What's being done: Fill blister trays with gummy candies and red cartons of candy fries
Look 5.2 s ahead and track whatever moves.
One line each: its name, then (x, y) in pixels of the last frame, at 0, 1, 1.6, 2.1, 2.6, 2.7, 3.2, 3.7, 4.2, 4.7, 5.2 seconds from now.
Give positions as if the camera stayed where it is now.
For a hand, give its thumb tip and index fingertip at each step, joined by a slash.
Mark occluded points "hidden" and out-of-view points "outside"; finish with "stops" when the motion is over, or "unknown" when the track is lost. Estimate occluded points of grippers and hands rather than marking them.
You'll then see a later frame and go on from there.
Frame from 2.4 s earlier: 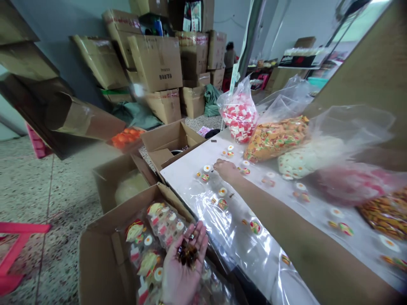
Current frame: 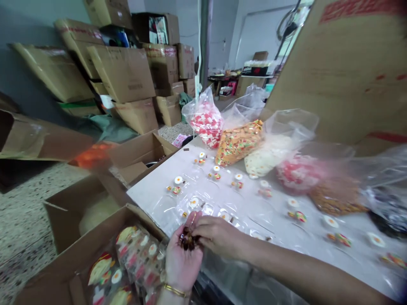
handful of brown cola gummies: (188, 240) (186, 261) (199, 261) (208, 261) (243, 238) (250, 239) (243, 260) (253, 259) (261, 267) (277, 259) (280, 274)
left hand: (187, 226)/(192, 213) (182, 246)/(191, 234) unknown
right hand: (199, 243)/(188, 248) (239, 166)/(231, 165) (239, 165)/(237, 165) (253, 176)/(248, 176) (256, 247)/(248, 244) (266, 244)/(259, 242) (280, 187)/(278, 186) (290, 197)/(282, 195) (281, 192)/(274, 190) (287, 247)/(277, 244) (314, 207)/(300, 203)

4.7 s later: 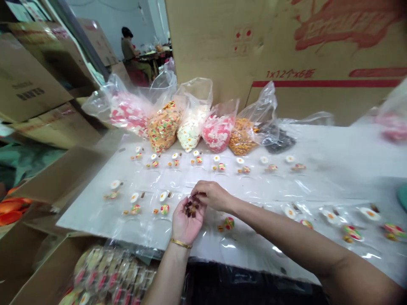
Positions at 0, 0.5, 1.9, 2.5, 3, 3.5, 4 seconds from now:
handful of brown cola gummies: (191, 208) (191, 217) (218, 212) (238, 208) (242, 213) (267, 203) (267, 204)
brown cola gummy: hidden hidden hidden (279, 175) (274, 155) stops
left hand: (190, 197)/(191, 194) (190, 207)/(195, 196) (217, 198)/(225, 190) (239, 197)/(248, 189) (239, 202)/(249, 192) (262, 188)/(269, 189) (269, 192)/(273, 188)
right hand: (198, 196)/(191, 197) (228, 156)/(221, 157) (252, 162)/(249, 161) (284, 175)/(278, 175) (276, 155)/(270, 153) (270, 196)/(264, 198) (307, 158)/(304, 158)

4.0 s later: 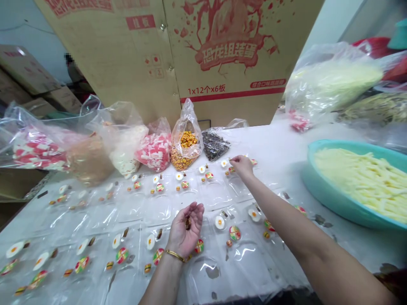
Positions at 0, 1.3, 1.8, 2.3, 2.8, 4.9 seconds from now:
handful of brown cola gummies: (188, 223) (190, 232) (195, 229) (199, 227) hidden hidden
left hand: (192, 208)/(194, 203) (192, 216)/(196, 211) (197, 212)/(201, 209) (200, 210)/(204, 207) (202, 195)/(215, 194) unknown
right hand: (231, 162)/(229, 162) (253, 154)/(252, 153) (250, 153)/(250, 155) (251, 159)/(250, 160) (210, 223)/(200, 219) unknown

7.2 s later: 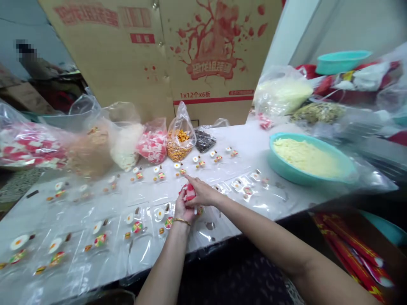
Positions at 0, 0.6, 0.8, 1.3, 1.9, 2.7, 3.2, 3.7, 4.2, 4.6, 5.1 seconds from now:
handful of red-white popsicle gummies: (189, 194) (218, 206) (227, 210) (233, 211) (237, 211) (226, 210) (225, 216) (223, 215) (207, 210) (204, 216) (183, 236)
red-white popsicle gummy: hidden hidden (231, 190) (267, 171) (262, 171) stops
red-white popsicle gummy: hidden hidden hidden hidden hidden hidden hidden (224, 200) (228, 187) (224, 187) (224, 187)
left hand: (188, 187)/(191, 184) (215, 197)/(214, 193) (224, 201)/(224, 194) (229, 202)/(229, 195) (233, 199)/(234, 195) (221, 199)/(223, 195) (220, 203)/(221, 201) (217, 201)/(220, 197) (200, 200)/(202, 195) (197, 207)/(198, 201) (178, 222)/(180, 214)
right hand: (187, 205)/(184, 176) (228, 194)/(221, 191) (240, 190)/(233, 189) (276, 176)/(268, 176) (251, 203)/(242, 199) (255, 179)/(252, 181) (255, 187)/(250, 187) (234, 205)/(230, 206) (236, 190)/(233, 190) (229, 202)/(222, 197) (214, 194)/(209, 197)

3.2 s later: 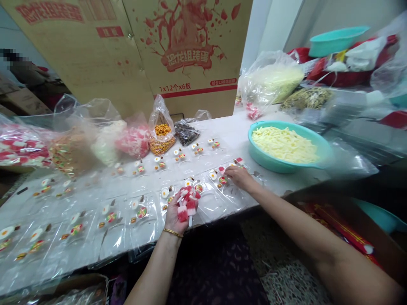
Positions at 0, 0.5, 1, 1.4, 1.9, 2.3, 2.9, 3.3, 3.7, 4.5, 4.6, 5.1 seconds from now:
handful of red-white popsicle gummies: (188, 203) (187, 203) (173, 199) (169, 205) (146, 223) (144, 225) (154, 222) (127, 235) (107, 255) (92, 260) (84, 265) (75, 263)
red-white popsicle gummy: hidden (191, 188) (203, 176) stops
red-white popsicle gummy: hidden hidden hidden hidden hidden hidden hidden (172, 184) (166, 190) (160, 190) (159, 190) (156, 190)
left hand: (184, 191)/(185, 189) (183, 190)/(185, 186) (167, 190)/(169, 185) (163, 195)/(165, 190) (141, 210)/(145, 203) (138, 213)/(142, 207) (149, 207)/(152, 204) (121, 223)/(124, 218) (101, 239)/(104, 234) (87, 243)/(92, 236) (78, 249)/(83, 241) (68, 248)/(75, 237)
right hand: (228, 176)/(224, 177) (193, 192)/(189, 193) (204, 178)/(203, 179) (193, 190)/(188, 185) (182, 184)/(177, 186) (181, 192)/(175, 194) (158, 207)/(151, 203) (151, 197)/(150, 197) (154, 204)/(150, 202) (110, 209)/(109, 211) (113, 209)/(113, 211) (88, 227)/(89, 228)

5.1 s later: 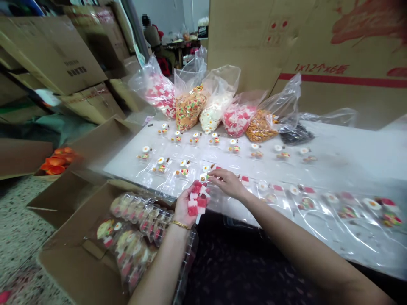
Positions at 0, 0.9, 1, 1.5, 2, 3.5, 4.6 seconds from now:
handful of red-white popsicle gummies: (198, 201) (167, 199) (168, 197) (167, 192) (148, 197) (128, 191) (145, 173)
red-white popsicle gummy: (209, 175) (198, 167) (198, 167) (191, 168) stops
red-white popsicle gummy: hidden hidden hidden hidden (172, 156) (150, 155) (150, 149)
left hand: (196, 187)/(198, 181) (161, 189)/(166, 184) (161, 186)/(166, 181) (166, 181)/(166, 177) (143, 188)/(145, 184) (121, 186)/(122, 180) (143, 166)/(144, 163)
right hand: (209, 180)/(205, 179) (194, 168)/(193, 169) (193, 168)/(190, 168) (172, 194)/(168, 191) (174, 156)/(170, 155) (151, 156)/(147, 159) (144, 161)/(144, 158)

